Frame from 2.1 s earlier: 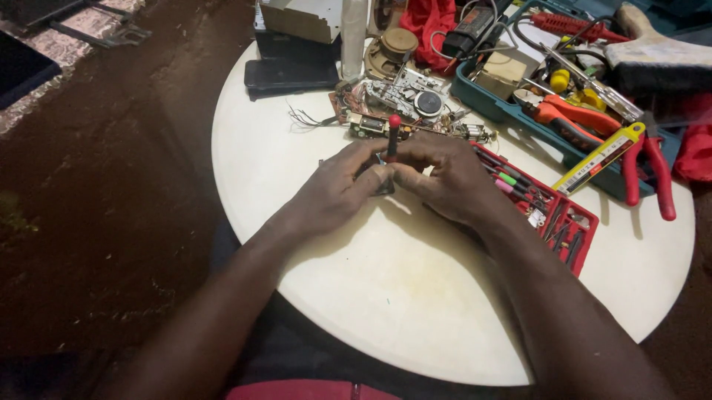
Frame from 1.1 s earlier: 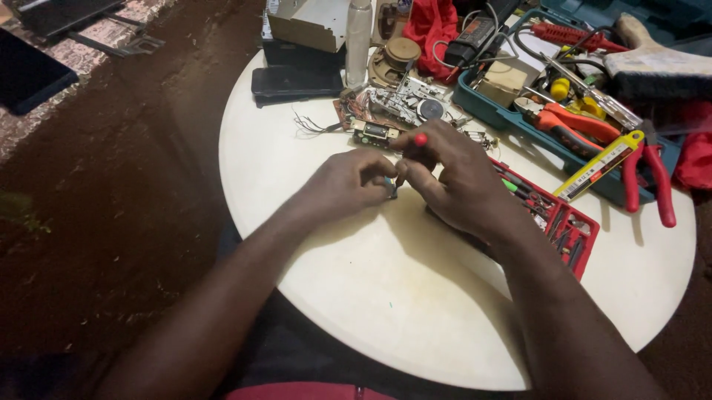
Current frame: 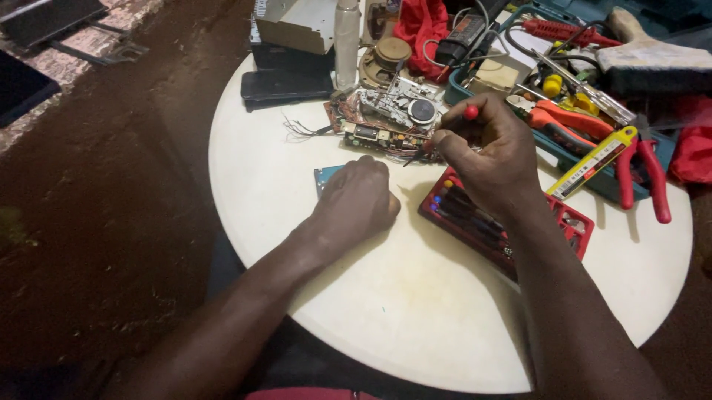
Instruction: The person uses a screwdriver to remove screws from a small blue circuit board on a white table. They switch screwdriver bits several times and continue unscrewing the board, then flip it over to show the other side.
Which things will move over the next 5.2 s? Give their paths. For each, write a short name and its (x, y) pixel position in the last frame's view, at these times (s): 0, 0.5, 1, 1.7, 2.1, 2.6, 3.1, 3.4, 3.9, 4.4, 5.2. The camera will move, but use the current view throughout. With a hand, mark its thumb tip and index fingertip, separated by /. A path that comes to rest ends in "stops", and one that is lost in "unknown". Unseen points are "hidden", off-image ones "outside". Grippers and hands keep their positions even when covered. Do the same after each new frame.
red-capped precision screwdriver: (443, 136) (559, 97) (565, 96) (539, 104) (526, 112) (421, 164) (402, 167) (407, 166) (469, 124) (427, 163) (412, 168)
small blue circuit board: (330, 178) (330, 178) (330, 178) (330, 178) (330, 178) (346, 193) (341, 187) (343, 187) (343, 184) (348, 182) (341, 195)
laptop hard drive body: (328, 183) (328, 183) (328, 183) (328, 183) (328, 183) (342, 197) (340, 190) (340, 189) (342, 187) (345, 185) (342, 192)
left hand: (380, 187)/(377, 191) (456, 173)/(455, 189) (473, 178)/(462, 194) (474, 196)/(475, 201) (401, 232)/(398, 216) (340, 228)/(321, 186) (342, 229)/(321, 173) (330, 218)/(324, 170) (325, 214)/(320, 165) stops
right hand: (432, 137)/(442, 119) (552, 90)/(572, 87) (554, 90)/(575, 87) (534, 97)/(561, 93) (529, 101)/(536, 104) (416, 157)/(420, 152) (405, 159)/(405, 153) (402, 161)/(413, 151) (461, 122)/(462, 130) (410, 179)/(401, 164) (384, 192)/(389, 178)

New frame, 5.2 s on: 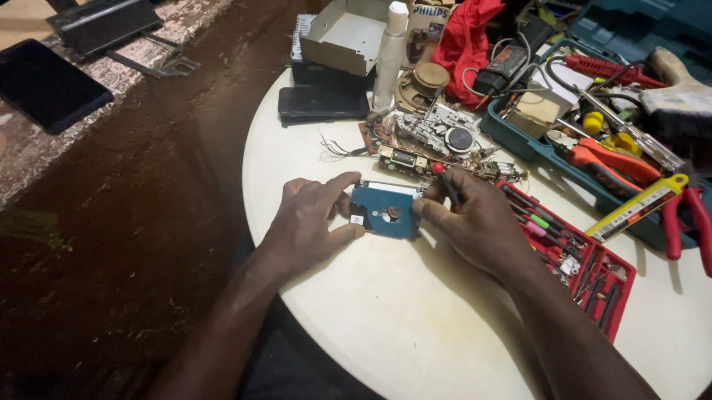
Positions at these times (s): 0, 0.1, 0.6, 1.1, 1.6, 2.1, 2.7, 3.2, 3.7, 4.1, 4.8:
red-capped precision screwdriver: (449, 189) (445, 193) (506, 167) (456, 215) (468, 206) (468, 195) (471, 189) (475, 184) (462, 198) (455, 201) (445, 200)
small blue circuit board: (386, 212) (381, 214) (439, 172) (396, 199) (392, 186) (397, 193) (399, 189) (401, 189) (389, 204) (387, 204) (378, 200)
laptop hard drive body: (385, 209) (384, 207) (387, 209) (395, 220) stops
left hand: (356, 224)/(356, 177) (356, 225)/(357, 177) (358, 226)/(358, 182) (365, 204)/(369, 235) (362, 208)/(373, 218) (367, 212)/(376, 220) (367, 216)/(370, 194) (363, 213)/(364, 180) (351, 204)/(350, 168) (349, 201)/(360, 190) (354, 211)/(365, 222)
right hand: (420, 210)/(424, 197) (416, 218)/(419, 207) (469, 180)/(468, 170) (437, 200)/(429, 209) (432, 213)/(431, 199) (429, 204)/(428, 184) (432, 202)/(433, 191) (437, 194)/(431, 195) (420, 219)/(416, 185) (415, 226)/(408, 186) (415, 220)/(409, 192)

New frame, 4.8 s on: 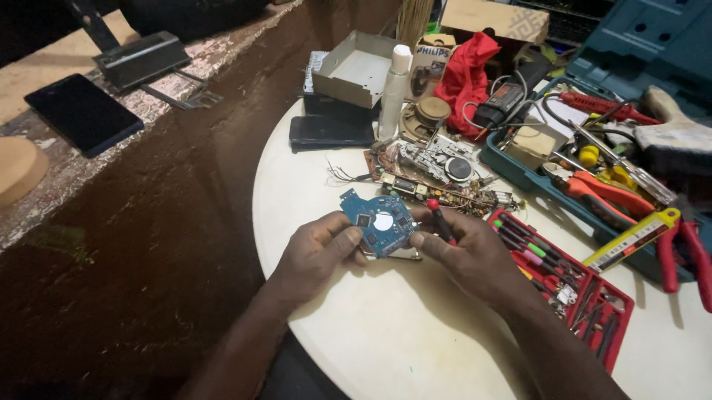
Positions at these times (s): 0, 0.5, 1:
red-capped precision screwdriver: (443, 224) (422, 236) (551, 184)
small blue circuit board: (379, 222) (359, 242) (472, 186)
left hand: (356, 231)/(367, 242) (335, 220)/(364, 195) (341, 225)/(344, 191)
right hand: (414, 242)/(410, 216) (391, 256)/(386, 236) (513, 200)/(518, 180)

